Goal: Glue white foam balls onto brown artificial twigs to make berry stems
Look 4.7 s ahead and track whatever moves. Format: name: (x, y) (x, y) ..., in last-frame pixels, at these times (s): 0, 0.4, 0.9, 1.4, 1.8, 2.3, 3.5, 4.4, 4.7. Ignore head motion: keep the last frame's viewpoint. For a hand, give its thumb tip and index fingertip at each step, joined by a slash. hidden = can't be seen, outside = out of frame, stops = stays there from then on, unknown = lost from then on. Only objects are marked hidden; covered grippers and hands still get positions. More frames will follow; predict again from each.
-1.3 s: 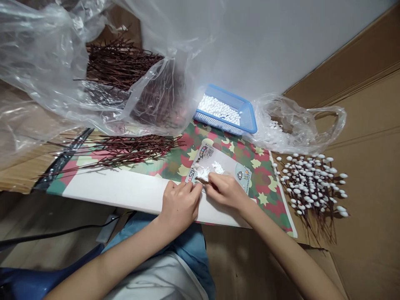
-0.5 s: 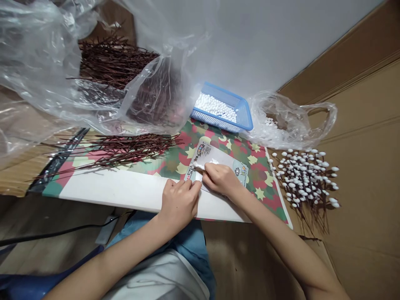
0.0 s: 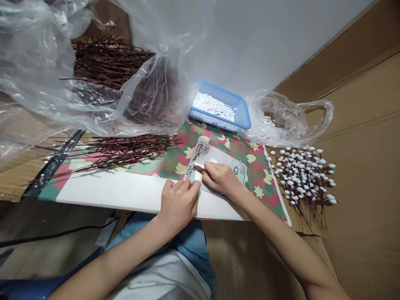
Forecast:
small brown cardboard scraper: (198, 169) (204, 173) (199, 178) (198, 180) (200, 174) (199, 174) (221, 167) (250, 178) (248, 178)
small plastic bag of white glue: (196, 176) (197, 174) (198, 173) (196, 174) (197, 176) (197, 177) (199, 174) (229, 167) (237, 148)
left hand: (194, 190)/(194, 192) (194, 189)/(194, 193) (195, 189)/(194, 193) (195, 192)/(195, 194) (195, 192)/(194, 194) (195, 193)/(194, 195) (194, 193)/(194, 195) (225, 171)/(225, 175) (231, 152)/(226, 156)
right hand: (206, 171)/(208, 178) (211, 174)/(213, 181) (207, 177)/(209, 182) (205, 180)/(208, 187) (207, 176)/(210, 183) (206, 176)/(209, 185) (228, 169)/(236, 178) (248, 180)/(255, 187) (248, 179)/(257, 187)

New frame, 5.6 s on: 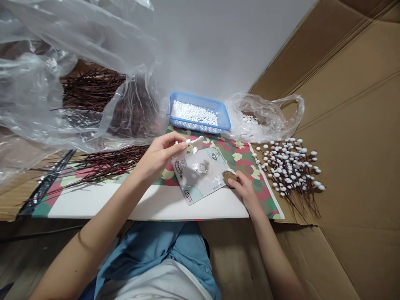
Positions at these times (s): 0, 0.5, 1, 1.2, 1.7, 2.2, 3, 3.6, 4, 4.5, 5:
small brown cardboard scraper: (229, 178) (211, 205) (198, 201) (197, 201) (193, 197) (210, 177) (206, 167) (215, 159) (221, 163) (224, 172) (224, 172)
small plastic bag of white glue: (196, 142) (205, 152) (201, 150) (198, 150) (196, 149) (195, 148) (193, 145) (192, 145) (192, 146) (196, 142) (212, 153)
left hand: (189, 144)/(187, 146) (204, 154)/(201, 155) (200, 155)/(199, 156) (198, 154)/(197, 155) (197, 156)/(197, 156) (195, 154)/(194, 155) (192, 149)/(191, 150) (192, 149)/(191, 150) (192, 147)/(190, 149) (193, 145)/(192, 147) (209, 150)/(208, 155)
right hand: (229, 177)/(238, 183) (212, 205)/(220, 209) (199, 202)/(205, 204) (198, 201)/(204, 204) (196, 198)/(199, 198) (211, 180)/(220, 185) (210, 159)/(213, 159) (219, 157)/(224, 157) (223, 162)/(229, 162) (231, 172)/(234, 174) (210, 161)/(215, 155)

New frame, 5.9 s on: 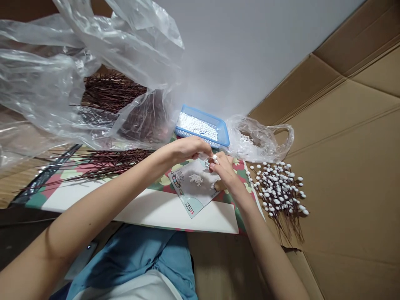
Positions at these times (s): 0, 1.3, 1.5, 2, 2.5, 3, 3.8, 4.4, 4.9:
small plastic bag of white glue: (213, 158) (211, 151) (212, 153) (218, 157) (224, 151) (220, 154) (219, 157) stops
left hand: (211, 154)/(208, 157) (211, 146)/(205, 146) (215, 147)/(212, 146) (217, 145)/(217, 153) (220, 151)/(216, 163) (212, 154)/(206, 163) (208, 157)/(204, 166) (208, 160)/(203, 166) (208, 159)/(205, 159)
right hand: (211, 163)/(208, 171) (210, 164)/(213, 159) (210, 160)/(216, 153) (225, 156)/(223, 157) (225, 149)/(220, 154) (223, 151)/(219, 158) (224, 155)/(219, 162) (232, 155)/(220, 164) (228, 156)/(222, 163)

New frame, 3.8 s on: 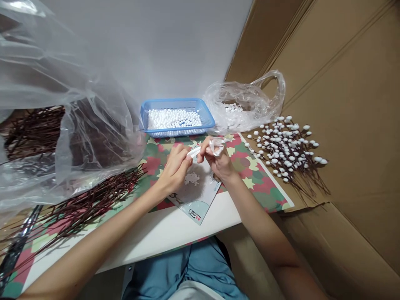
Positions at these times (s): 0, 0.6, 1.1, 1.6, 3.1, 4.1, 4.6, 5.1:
left hand: (190, 155)/(189, 167) (192, 157)/(188, 166) (191, 157)/(188, 157) (189, 155)/(184, 157) (185, 153)/(182, 161) (194, 162)/(183, 168) (192, 163)/(186, 168) (191, 166)/(187, 170)
right hand: (205, 147)/(203, 155) (213, 142)/(206, 157) (210, 145)/(209, 155) (211, 146)/(210, 159) (211, 149)/(204, 161) (207, 150)/(206, 164) (209, 152)/(204, 164) (211, 149)/(206, 160)

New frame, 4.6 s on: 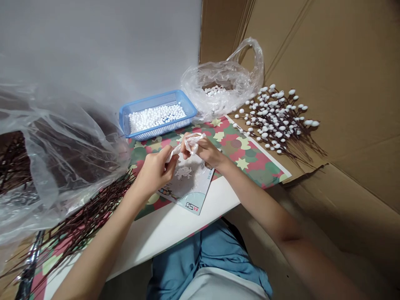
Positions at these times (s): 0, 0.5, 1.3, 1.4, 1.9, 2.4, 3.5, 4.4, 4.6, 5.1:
small plastic bag of white glue: (182, 147) (182, 147) (182, 146) (181, 148) (180, 149) (180, 149) (184, 148) (183, 151) (180, 149) (185, 158)
left hand: (176, 158)/(171, 164) (175, 161)/(172, 166) (179, 161)/(178, 162) (179, 162)/(178, 165) (182, 160)/(176, 164) (179, 161)/(176, 162) (182, 161)/(177, 157) (176, 166)/(175, 161) (182, 163)/(170, 161) (136, 152)/(140, 150)
right hand: (184, 144)/(186, 156) (186, 139)/(187, 151) (189, 136)/(187, 149) (188, 136)/(186, 150) (188, 137)/(187, 150) (189, 139)/(186, 151) (186, 147)/(187, 152) (186, 153)/(187, 161) stops

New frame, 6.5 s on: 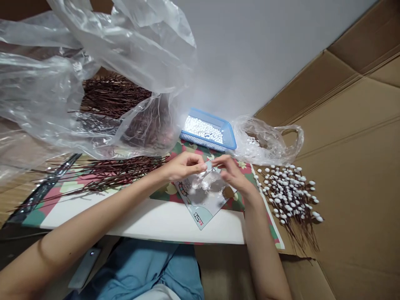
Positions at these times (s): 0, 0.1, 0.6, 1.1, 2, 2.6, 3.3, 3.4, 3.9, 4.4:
small plastic bag of white glue: (208, 172) (207, 174) (205, 177) (212, 193) (213, 199) (211, 215) (214, 199) (209, 196) (211, 199) (207, 200)
left hand: (214, 167)/(200, 173) (212, 167)/(198, 172) (210, 170)/(202, 173) (215, 173)/(207, 182) (207, 164)/(204, 166) (206, 232)/(201, 229) (200, 197)/(197, 202) (195, 194)/(194, 199) (195, 196)/(196, 201) (195, 202)/(193, 204)
right hand: (233, 169)/(220, 160) (205, 177)/(204, 169) (207, 179)/(214, 186) (219, 202)/(219, 214) (219, 213)/(219, 226) (222, 225)/(219, 240) (230, 193)/(234, 193) (229, 192)/(234, 192) (233, 191)/(236, 194) (232, 192)/(231, 193)

